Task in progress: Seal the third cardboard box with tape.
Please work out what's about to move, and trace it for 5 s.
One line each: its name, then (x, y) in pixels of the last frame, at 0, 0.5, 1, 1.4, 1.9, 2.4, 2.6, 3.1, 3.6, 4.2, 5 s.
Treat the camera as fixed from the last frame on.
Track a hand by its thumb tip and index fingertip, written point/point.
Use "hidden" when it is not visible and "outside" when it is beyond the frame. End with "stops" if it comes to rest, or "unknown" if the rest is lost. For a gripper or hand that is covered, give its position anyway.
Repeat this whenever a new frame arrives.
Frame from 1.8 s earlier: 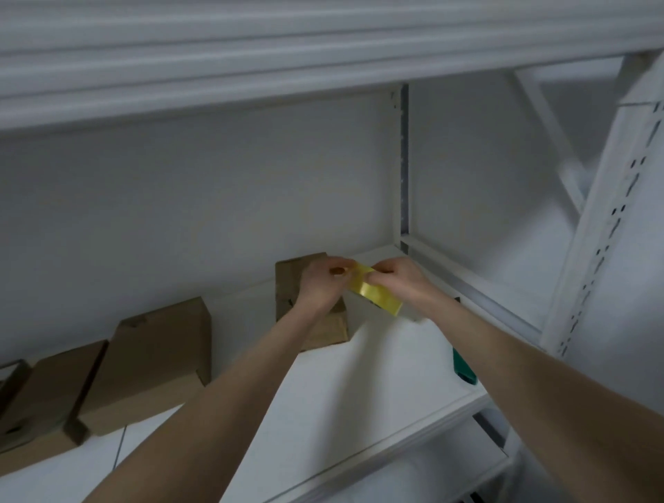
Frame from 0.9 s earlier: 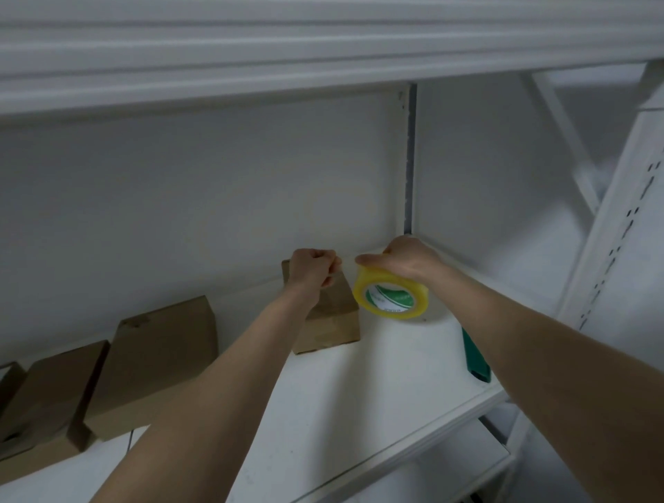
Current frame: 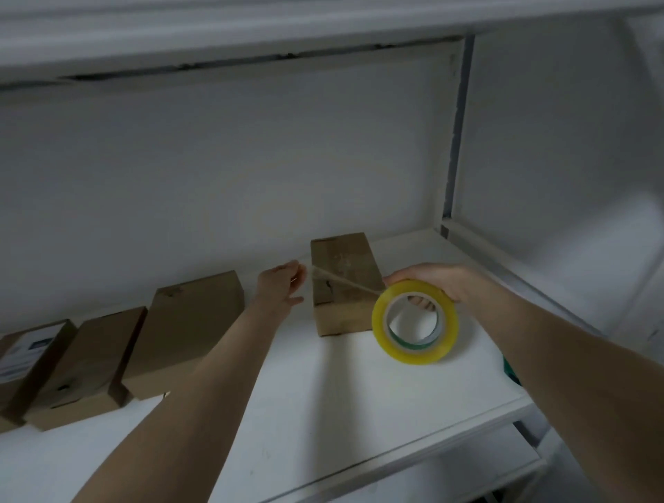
yellow packing tape roll: (415, 322) (431, 353) (437, 308) (444, 303) (441, 314) (437, 330) (437, 330) (435, 332) (435, 328) (345, 270) (361, 281)
small oblong cardboard box: (345, 284) (345, 284) (345, 284) (345, 284) (345, 284) (345, 284) (345, 284) (345, 284) (370, 312) (314, 324) (301, 301)
left hand: (297, 265)/(303, 267) (310, 282)/(312, 284) (301, 263)/(300, 270) (288, 269)/(289, 278) (293, 298)/(293, 306) (307, 316)/(312, 328) (304, 318)/(307, 340) (337, 300)/(309, 281) (380, 341)/(357, 289) (305, 270)/(313, 267) (284, 282)/(303, 276)
right hand: (381, 283)/(401, 294) (382, 310)/(408, 324) (392, 254)/(415, 273) (387, 267)/(419, 268) (381, 288)/(417, 272) (381, 301)/(413, 291) (381, 300)/(413, 290) (380, 298)/(412, 289) (401, 291)/(422, 302) (303, 232)/(336, 243) (320, 238)/(346, 252)

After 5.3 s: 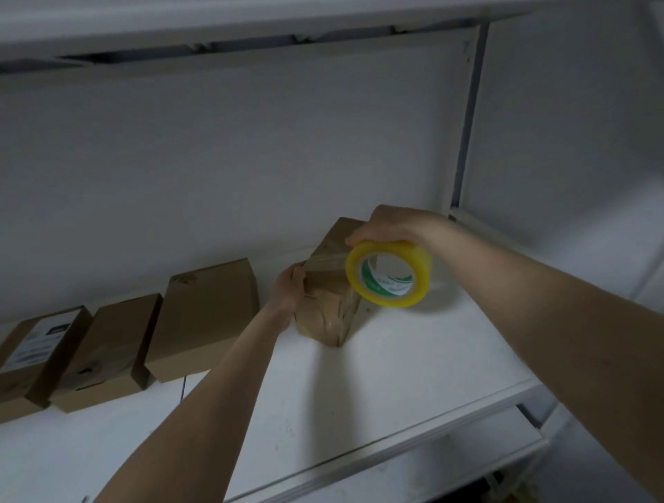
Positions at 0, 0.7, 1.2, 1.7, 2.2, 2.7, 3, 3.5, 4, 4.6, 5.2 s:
yellow packing tape roll: (388, 273) (391, 299) (395, 298) (419, 321) (422, 290) (437, 326) (429, 327) (425, 325) (405, 275) (344, 247) (360, 249)
small oblong cardboard box: (334, 281) (346, 282) (348, 281) (351, 279) (359, 283) (349, 286) (345, 290) (342, 290) (342, 277) (350, 296) (349, 297)
left hand: (298, 267)/(318, 266) (366, 300)/(347, 260) (347, 308)/(344, 254) (351, 290)/(334, 250) (339, 284)/(328, 260) (324, 291)/(320, 271) (317, 291)/(306, 271) (389, 327)/(370, 280) (385, 294)/(357, 259) (331, 276)/(329, 261) (321, 278)/(328, 266)
right hand: (344, 238)/(368, 243) (353, 274)/(368, 276) (373, 258)/(384, 271) (381, 282)/(402, 297) (389, 252)/(407, 260) (384, 286)/(413, 283) (376, 292)/(404, 285) (370, 293)/(396, 297) (390, 236)/(398, 248) (328, 201)/(337, 216) (326, 207)/(346, 214)

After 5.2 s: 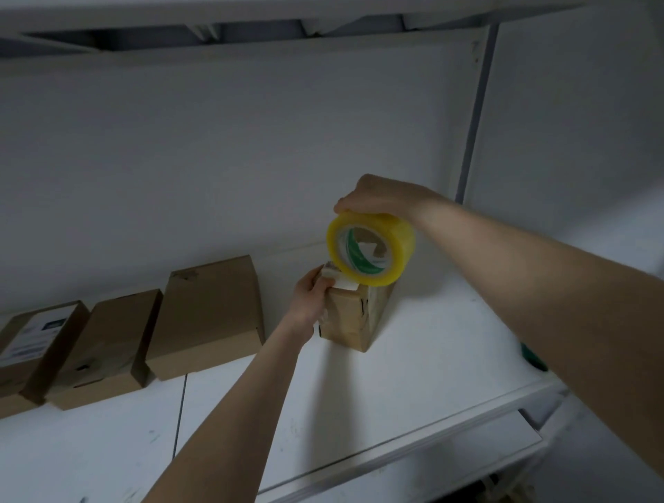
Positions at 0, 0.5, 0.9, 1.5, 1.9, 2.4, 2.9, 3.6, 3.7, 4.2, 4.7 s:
yellow packing tape roll: (369, 248) (419, 283) (414, 299) (416, 292) (374, 270) (431, 282) (448, 304) (458, 313) (478, 334) (464, 343) (447, 333)
small oblong cardboard box: (355, 297) (361, 286) (365, 286) (373, 280) (384, 301) (383, 296) (387, 295) (392, 294) (391, 298) (380, 297) (375, 292)
left hand: (328, 277)/(335, 265) (329, 275)/(337, 266) (332, 268)/(338, 254) (385, 297)/(362, 254) (358, 296)/(346, 283) (357, 293)/(349, 273) (356, 271)/(355, 276) (357, 270)/(359, 287) (351, 272)/(351, 290) (336, 281)/(341, 294) (383, 313)/(370, 284)
right hand: (336, 204)/(356, 212) (373, 246)/(397, 245) (390, 263)/(391, 257) (402, 249)/(407, 262) (357, 233)/(370, 245) (398, 230)/(415, 241) (405, 261)/(431, 272) (421, 264)/(436, 282) (430, 289)/(446, 302) (411, 316)/(438, 318) (388, 305)/(425, 304)

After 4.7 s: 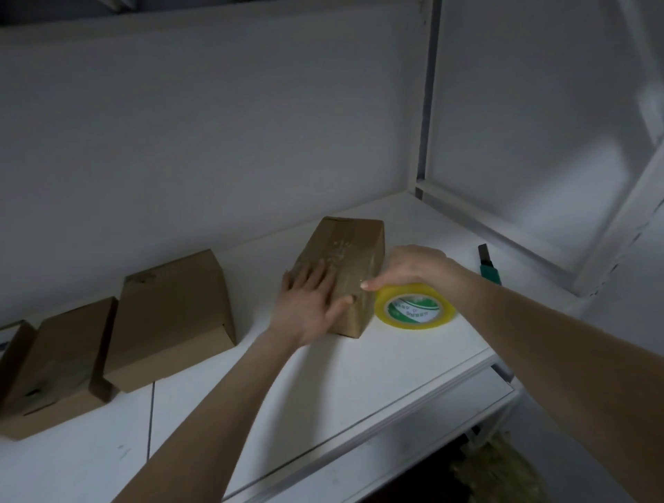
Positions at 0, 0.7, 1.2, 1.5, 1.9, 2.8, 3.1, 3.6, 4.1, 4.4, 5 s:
yellow packing tape roll: (415, 305) (420, 216) (366, 221) (399, 232) (424, 281) (385, 271) (408, 264) (425, 268) (422, 270) (425, 266) (432, 271)
small oblong cardboard box: (341, 273) (361, 269) (355, 273) (358, 270) (362, 263) (325, 256) (327, 256) (321, 258) (322, 258) (323, 261) (327, 263)
green utility knife: (489, 272) (489, 272) (489, 272) (489, 272) (489, 272) (489, 272) (489, 272) (489, 272) (489, 272) (489, 272) (550, 292)
left hand: (350, 293)/(336, 265) (348, 242)/(348, 242) (330, 251)/(336, 236) (323, 254)/(332, 233) (323, 252)/(334, 234) (343, 273)/(334, 230) (343, 274)/(339, 231) (345, 267)/(330, 228) (344, 267)/(330, 227) (348, 270)/(335, 226) (364, 270)/(340, 237)
right hand: (355, 284)/(392, 279) (366, 185)/(374, 185) (320, 187)/(335, 193) (349, 205)/(367, 203) (380, 250)/(393, 247) (352, 245)/(361, 250) (367, 234)/(381, 247) (366, 239)/(391, 245) (363, 242)/(389, 243) (388, 221)/(400, 236) (479, 293)/(497, 277)

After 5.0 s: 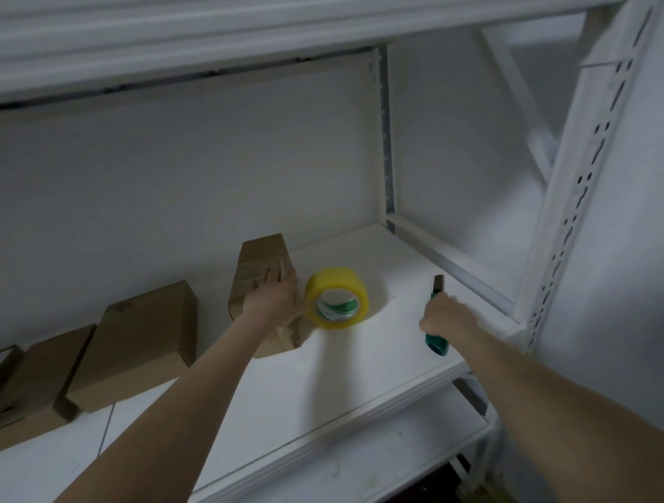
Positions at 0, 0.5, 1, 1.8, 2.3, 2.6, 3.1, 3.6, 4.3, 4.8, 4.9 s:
yellow packing tape roll: (336, 299) (336, 299) (348, 306) (340, 313) (339, 315) (339, 316) (340, 316) (365, 294) (387, 299) (390, 295) (388, 293)
green utility knife: (437, 318) (303, 241) (280, 262) (274, 294) (277, 311) (279, 311) (280, 331) (324, 321) hidden hidden hidden
left hand: (307, 299)/(289, 269) (320, 240)/(320, 250) (276, 291)/(271, 278) (273, 295)/(279, 293) (276, 316)/(280, 321) (278, 316)/(281, 325) (277, 332)/(273, 340) (322, 333)/(319, 317) (368, 264)/(363, 266) (358, 256)/(359, 264) (360, 255)/(360, 263)
right hand: (425, 321)/(445, 305) (305, 267)/(306, 256) (310, 282)/(322, 277) (306, 284)/(319, 289) (306, 287)/(316, 288) (307, 289)/(316, 288) (304, 287)/(317, 286) (348, 263)/(348, 264) (368, 254)/(367, 269) (367, 256)/(381, 250) (366, 270)/(375, 254)

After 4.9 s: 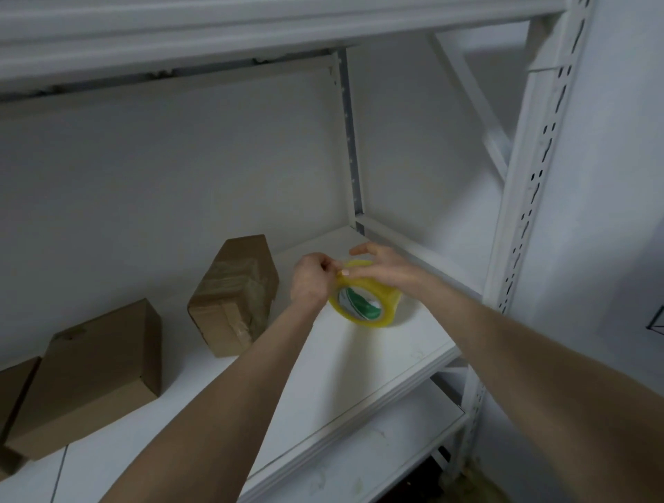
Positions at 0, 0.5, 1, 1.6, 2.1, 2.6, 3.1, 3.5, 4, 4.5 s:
yellow packing tape roll: (364, 296) (365, 279) (400, 286) (405, 293) stops
small oblong cardboard box: (233, 295) (233, 295) (233, 295) (231, 292) (224, 297) (255, 304) (256, 323) stops
green utility knife: hidden (299, 347) (336, 330) (340, 318) stops
left hand: (334, 260)/(334, 268) (331, 271)/(321, 268) (345, 334)/(327, 320) (208, 259)/(208, 246) (211, 291)/(223, 288) (229, 303)/(219, 288) (220, 321)/(221, 328) (184, 330)/(187, 325) (194, 337)/(194, 330) (183, 338)/(183, 330)
right hand: (341, 274)/(348, 257) (353, 281)/(350, 259) (375, 304)/(372, 277) (240, 267)/(245, 246) (234, 289)/(237, 291) (264, 294)/(277, 302) (258, 288)/(278, 277) (201, 325)/(214, 294) (198, 328)/(213, 296) (199, 293)/(218, 279)

